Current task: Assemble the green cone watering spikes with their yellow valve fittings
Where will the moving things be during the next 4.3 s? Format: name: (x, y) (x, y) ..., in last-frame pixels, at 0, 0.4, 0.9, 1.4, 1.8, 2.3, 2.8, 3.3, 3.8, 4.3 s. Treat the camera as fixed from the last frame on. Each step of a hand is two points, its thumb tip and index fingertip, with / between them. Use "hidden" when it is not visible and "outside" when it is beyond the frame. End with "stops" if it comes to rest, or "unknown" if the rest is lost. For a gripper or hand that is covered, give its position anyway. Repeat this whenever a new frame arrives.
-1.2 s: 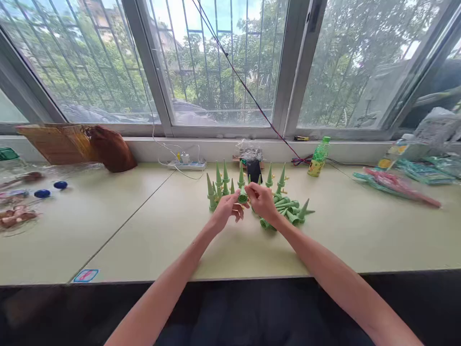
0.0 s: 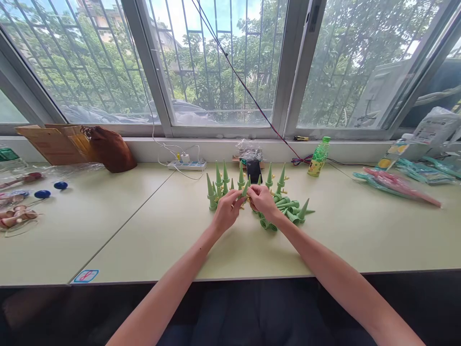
green cone watering spike: (245, 191) (243, 195) (241, 196) (240, 193) (240, 193) (239, 192) (240, 193) (236, 188) (231, 187) (232, 189)
left hand: (245, 198)/(248, 199) (246, 196)/(244, 204) (244, 193)/(243, 196) (243, 194)/(239, 204) (244, 197)/(238, 204) (239, 190)/(238, 203) (241, 190)/(239, 202) (239, 191)/(238, 190) (235, 189)/(232, 194) (236, 191)/(232, 197)
right hand: (246, 187)/(252, 197) (246, 188)/(253, 200) (239, 194)/(247, 200) (237, 199)/(246, 203) (237, 200)/(246, 205) (231, 200)/(242, 203) (232, 199)/(242, 202) (246, 189)/(248, 197) (236, 208)/(234, 206) (243, 210)/(239, 216)

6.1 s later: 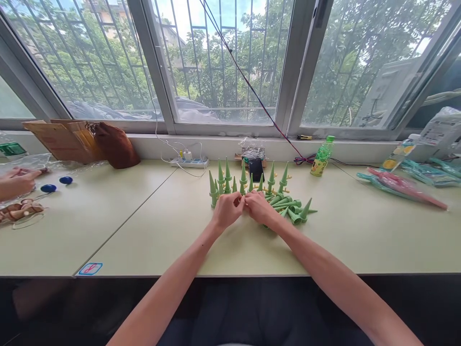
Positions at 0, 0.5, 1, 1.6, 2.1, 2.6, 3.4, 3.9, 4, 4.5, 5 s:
yellow valve fitting: hidden hidden (241, 194) (242, 190) (249, 183) (250, 184) (248, 185) stops
left hand: (244, 198)/(242, 207) (243, 197)/(240, 206) (241, 192)/(238, 201) (240, 189)/(239, 200) (240, 191)/(237, 189) (240, 196)/(238, 193) (239, 198)/(239, 201) (240, 193)/(240, 196) stops
right hand: (247, 204)/(245, 211) (247, 205)/(243, 207) (244, 195)/(239, 192) (245, 190)/(240, 190) (253, 185)/(248, 185) (253, 186)/(248, 184) (252, 187)/(246, 187) stops

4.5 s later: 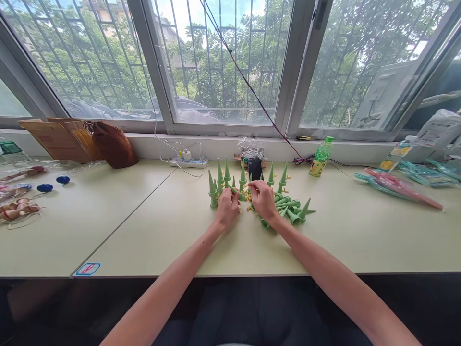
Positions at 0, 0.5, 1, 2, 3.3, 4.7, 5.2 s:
yellow valve fitting: (248, 185) (247, 188) (245, 191) (241, 194) stops
right hand: (251, 186)/(246, 187) (251, 187)/(246, 188) (247, 189)/(245, 194) (244, 193)/(242, 195) (243, 192)/(240, 193) (242, 192)/(242, 196) (243, 190)/(244, 197)

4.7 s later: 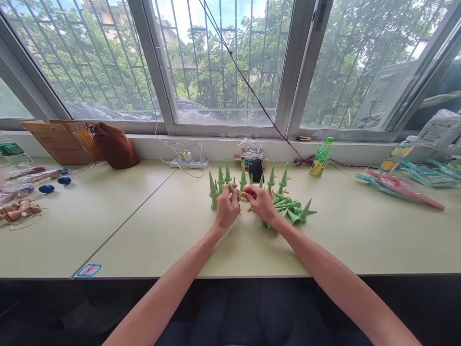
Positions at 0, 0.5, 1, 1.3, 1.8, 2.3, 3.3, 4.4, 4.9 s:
right hand: (243, 192)/(242, 196) (244, 191)/(245, 197) (244, 191)/(242, 193) (244, 191)/(242, 191) (243, 191)/(244, 197) (243, 188)/(255, 200) (243, 192)/(245, 197) (242, 193)/(245, 197) (243, 190)/(250, 201)

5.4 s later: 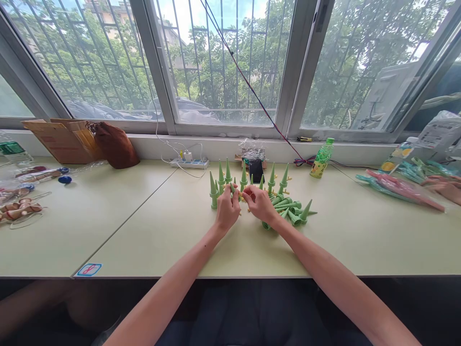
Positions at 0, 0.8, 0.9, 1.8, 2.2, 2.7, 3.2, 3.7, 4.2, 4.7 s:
right hand: (242, 193)/(243, 197) (245, 189)/(252, 202) (244, 190)/(248, 200) (245, 189)/(253, 201) (244, 192)/(246, 198) (245, 190)/(253, 201) (246, 190)/(250, 200) (246, 191)/(253, 201) (246, 189)/(253, 201) (250, 185)/(255, 196)

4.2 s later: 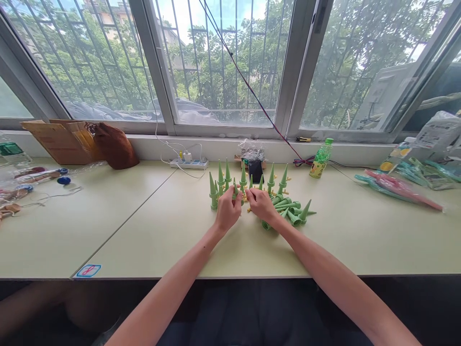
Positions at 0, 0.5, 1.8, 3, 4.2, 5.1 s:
green cone watering spike: (236, 193) (239, 191) (253, 196) (252, 191) (233, 180) (234, 177)
left hand: (243, 192)/(243, 190) (245, 196)/(243, 198) (251, 203)/(256, 203) (241, 193)/(243, 204) (256, 216)/(252, 223) (253, 209)/(247, 220)
right hand: (246, 190)/(253, 201) (250, 185)/(254, 197) (252, 184)/(259, 196) (254, 178)/(257, 186) (231, 169)/(233, 175) (251, 179)/(254, 185)

